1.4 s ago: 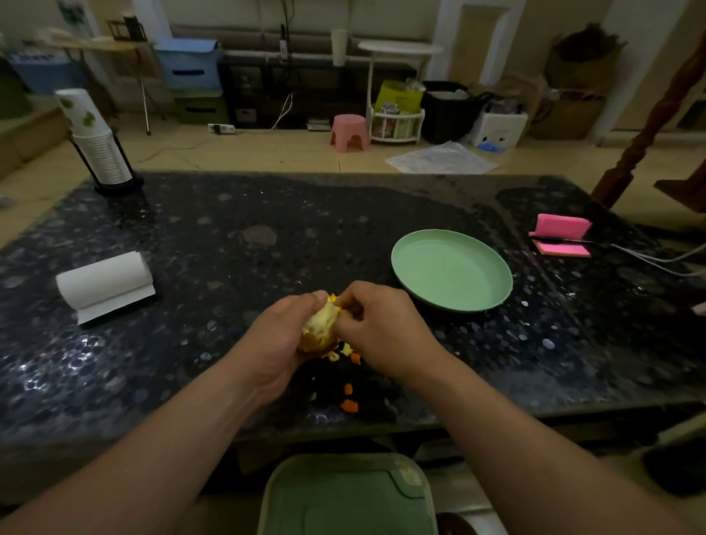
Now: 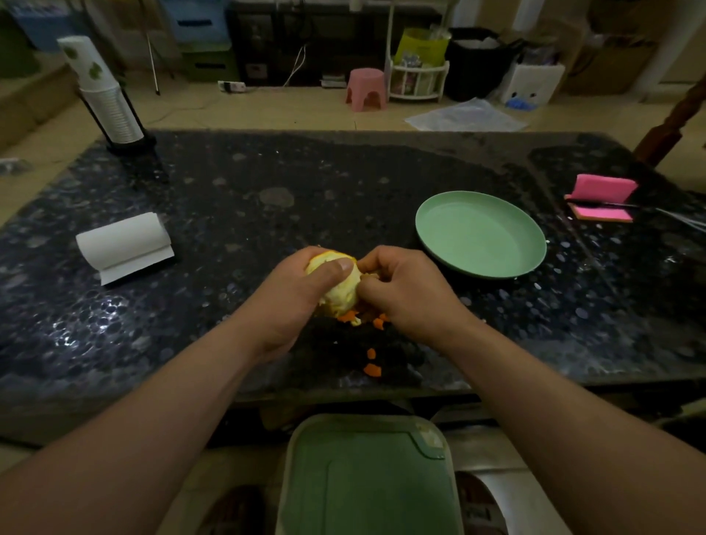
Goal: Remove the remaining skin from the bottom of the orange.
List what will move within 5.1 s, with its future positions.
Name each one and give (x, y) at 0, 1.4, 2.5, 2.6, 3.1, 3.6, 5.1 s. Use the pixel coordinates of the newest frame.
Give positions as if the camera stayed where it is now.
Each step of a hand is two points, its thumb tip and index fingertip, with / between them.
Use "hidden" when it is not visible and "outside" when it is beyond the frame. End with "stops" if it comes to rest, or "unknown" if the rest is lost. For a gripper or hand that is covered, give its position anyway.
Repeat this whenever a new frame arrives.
partly peeled orange: (335, 282) (325, 278) (331, 278) (330, 278) (333, 276) (339, 299) (354, 271)
left hand: (347, 263)/(348, 264) (320, 243)/(342, 262) (336, 243)/(354, 262) (334, 243)/(351, 262) (337, 239)/(356, 259) (348, 251)/(371, 272) (372, 287)/(357, 261)
right hand: (363, 289)/(355, 283) (347, 287)/(356, 280) (358, 283)/(358, 271) (358, 280)/(358, 269) (357, 275)/(347, 256) (364, 287)/(343, 258) (383, 288)/(371, 307)

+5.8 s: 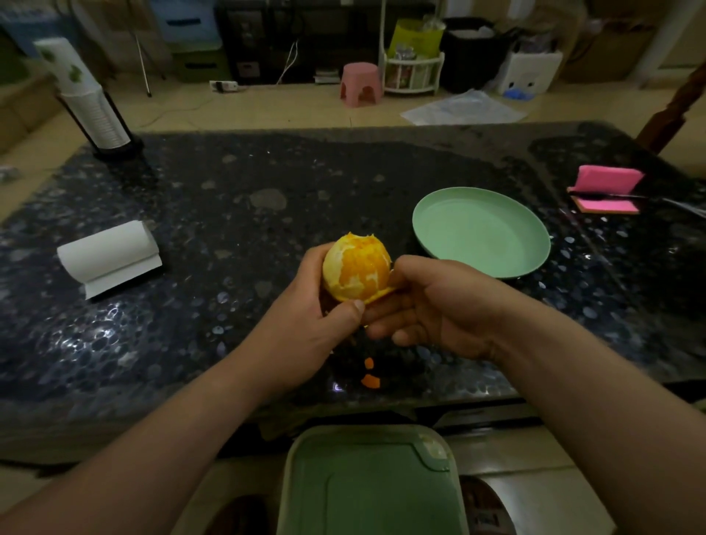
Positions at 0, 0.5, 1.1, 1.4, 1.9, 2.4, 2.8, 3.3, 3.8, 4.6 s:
partly peeled orange: (356, 268) (348, 294) (335, 293) (344, 295) (341, 291) (339, 295) (337, 302) (349, 280) (342, 274) (337, 270)
strip of orange peel: hidden hidden (364, 271) (375, 271) (384, 270) (386, 274) (387, 280) (403, 268) (393, 266) (385, 259)
left hand: (360, 303)/(354, 249) (346, 251)/(370, 277) (336, 257)/(351, 258) (349, 260)/(360, 261) (350, 258)/(356, 257) (335, 256)/(353, 268) (336, 254)/(369, 293) (371, 308)/(358, 261) (363, 297)/(349, 259) (359, 281)/(348, 262)
right hand: (384, 279)/(361, 305) (369, 284)/(360, 267) (360, 283)/(347, 266) (368, 277)/(361, 277) (374, 280)/(359, 275) (373, 287)/(358, 283) (368, 302)/(361, 313) (380, 289)/(366, 308) (375, 294)/(361, 301) (364, 286)/(349, 297)

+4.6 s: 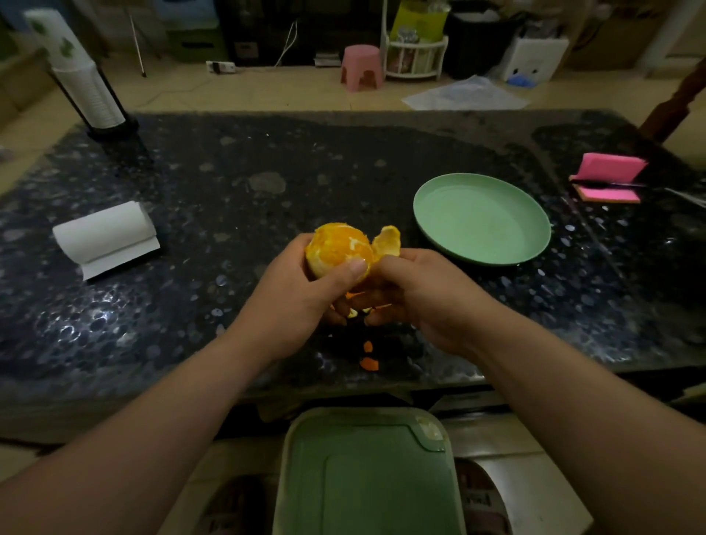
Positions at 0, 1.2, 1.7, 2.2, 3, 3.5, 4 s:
partly peeled orange: (338, 253) (321, 241) (284, 220) (308, 248) (329, 265) stops
strip of orange peel: (386, 243) (382, 248) (388, 242) (353, 306) stops
left hand: (361, 264)/(348, 246) (325, 234)/(360, 247) (276, 207)/(317, 222) (318, 239)/(333, 243) (338, 234)/(347, 249) (336, 233)/(345, 251) (340, 230)/(352, 250)
right hand: (365, 269)/(350, 280) (372, 264)/(350, 257) (384, 246)/(367, 223) (362, 269)/(355, 250) (354, 268)/(362, 266) (357, 260)/(362, 267) (357, 257)/(363, 263)

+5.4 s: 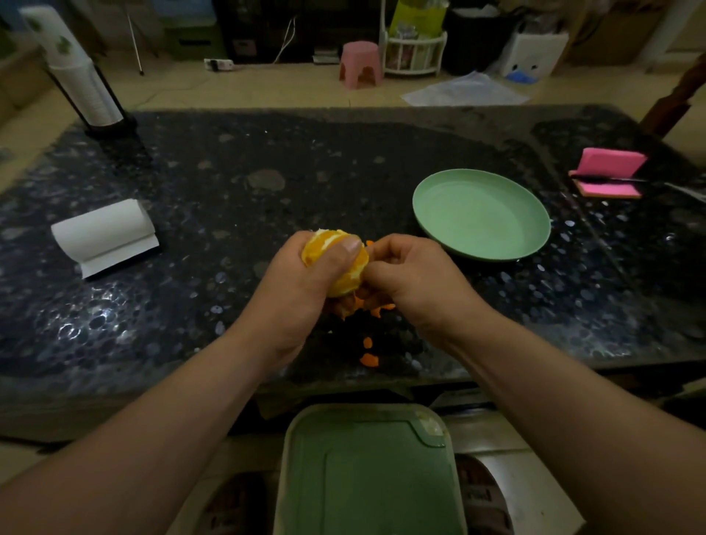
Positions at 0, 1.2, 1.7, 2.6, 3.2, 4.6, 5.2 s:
left hand: (352, 240)/(347, 248) (351, 224)/(363, 250) (365, 281)/(352, 246) (359, 291)/(343, 223) (362, 282)/(343, 228) (314, 227)/(345, 244) (315, 229)/(342, 229)
right hand: (362, 279)/(360, 272) (365, 261)/(355, 255) (366, 277)/(368, 267) (364, 285)/(347, 286) (363, 277)/(353, 278) (363, 271)/(365, 267) (360, 269)/(344, 275)

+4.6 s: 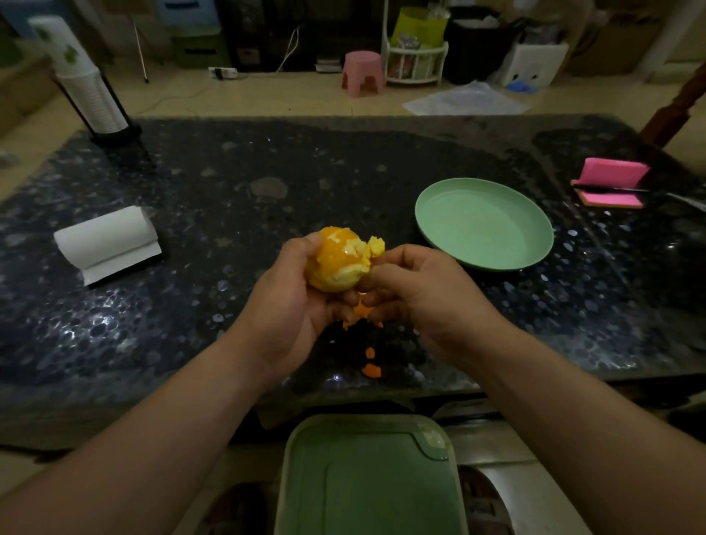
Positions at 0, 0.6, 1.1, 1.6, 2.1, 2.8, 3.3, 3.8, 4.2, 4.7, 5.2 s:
partly peeled orange: (336, 259) (335, 264) (345, 273) (326, 261) (337, 272) (336, 269) (333, 263) (337, 271) (347, 279) (336, 275) (338, 276)
ragged piece of orange peel: (375, 246) (378, 258) (387, 273) (368, 251) (379, 267) (383, 263) (367, 256) (369, 257) (374, 266) stops
left hand: (317, 237)/(348, 253) (319, 239)/(345, 238) (326, 244)/(359, 252) (311, 234)/(355, 255) (324, 241)/(363, 261) (323, 242)/(370, 262) (359, 277)/(343, 251) (367, 285)/(353, 251) (368, 310)/(362, 262) (362, 304)/(353, 258) (360, 303)/(352, 256)
right hand: (366, 281)/(368, 277) (363, 279)/(347, 285) (358, 298)/(348, 297) (355, 272)/(358, 273) (361, 288)/(355, 285) (365, 277)/(360, 265) (382, 261)/(368, 271) (364, 277)/(370, 263) (370, 282)/(373, 274) (364, 283)/(357, 268) (369, 283)/(358, 269)

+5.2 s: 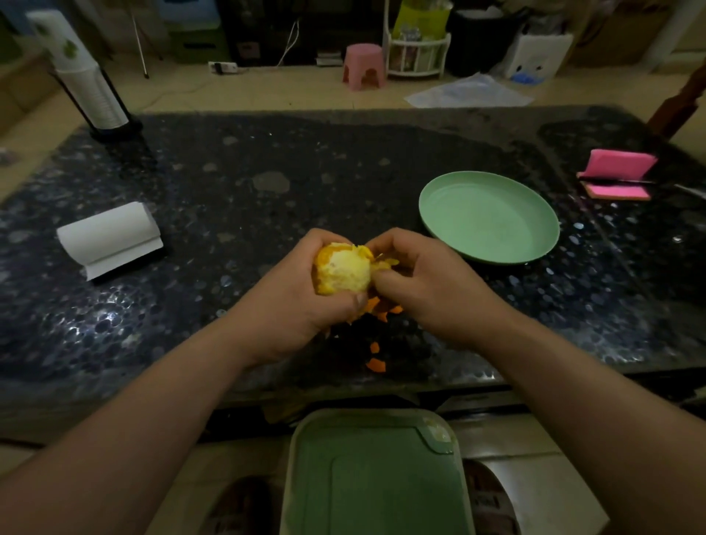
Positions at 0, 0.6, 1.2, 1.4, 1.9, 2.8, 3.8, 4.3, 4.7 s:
partly peeled orange: (342, 270) (341, 264) (342, 264) (342, 258) (341, 263) (339, 264) (344, 249) (343, 244) (338, 256)
ragged piece of orange peel: (378, 263) (379, 254) (389, 263) (392, 257) (388, 260) (383, 250) (398, 252) (400, 241) (385, 272)
left hand: (364, 297)/(356, 251) (365, 294)/(357, 246) (363, 293)/(361, 251) (362, 287)/(359, 246) (374, 281)/(356, 248) (377, 256)/(355, 244) (370, 254)/(363, 235) (371, 243)/(364, 222) (364, 248)/(359, 236)
right hand: (373, 278)/(362, 263) (376, 276)/(370, 261) (369, 292)/(375, 264) (376, 282)/(379, 257) (369, 278)/(371, 259) (364, 277)/(371, 249) (367, 271)/(386, 262) (377, 262)/(378, 242) (391, 290)/(375, 243)

